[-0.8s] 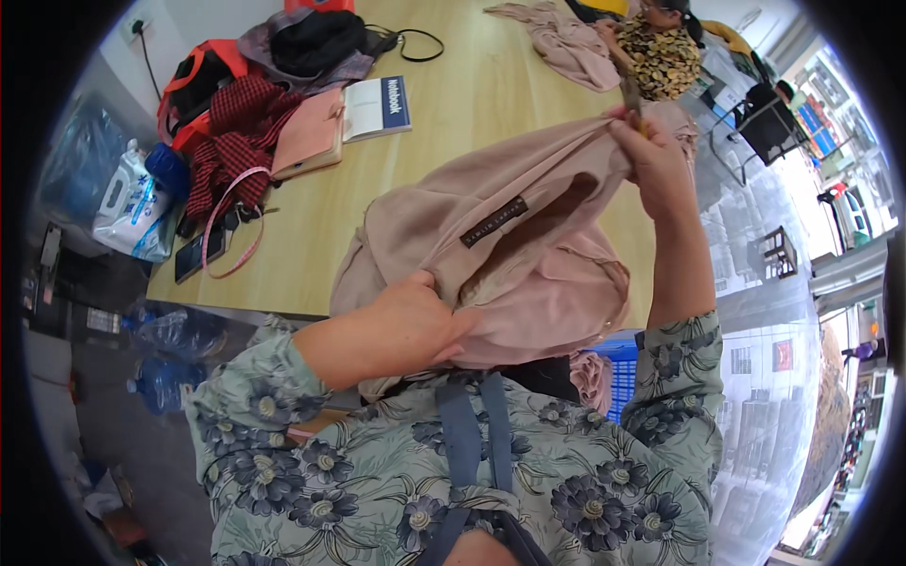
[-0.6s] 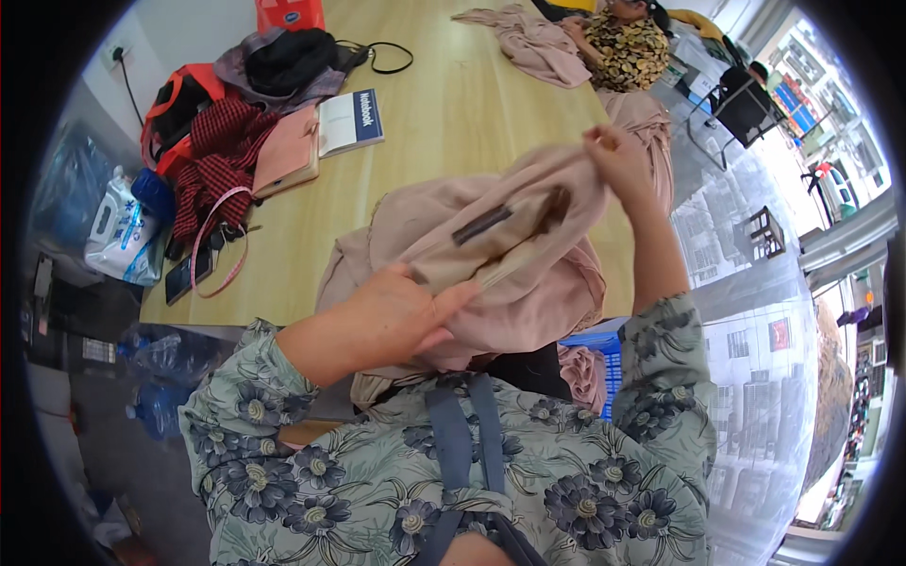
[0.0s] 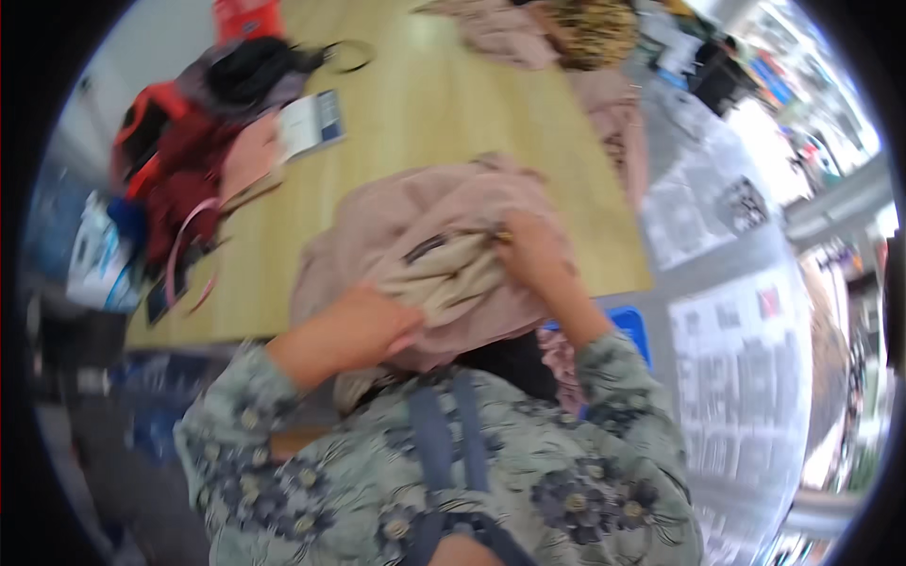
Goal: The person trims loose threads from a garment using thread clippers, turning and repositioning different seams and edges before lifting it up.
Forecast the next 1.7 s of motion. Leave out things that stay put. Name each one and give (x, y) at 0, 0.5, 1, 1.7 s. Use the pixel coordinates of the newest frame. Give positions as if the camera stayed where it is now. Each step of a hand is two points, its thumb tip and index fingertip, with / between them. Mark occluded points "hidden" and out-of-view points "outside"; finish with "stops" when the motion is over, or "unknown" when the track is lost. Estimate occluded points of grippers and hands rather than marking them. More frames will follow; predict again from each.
dusty pink garment with black label: (425, 255) (471, 278) (527, 199) (486, 255)
small thread clippers: (497, 236) (531, 143) (569, 105) outside
left hand: (401, 344)/(403, 328) (352, 283)/(356, 264) unknown
right hand: (493, 243)/(499, 227) (546, 161)/(547, 149) outside (688, 9)/outside

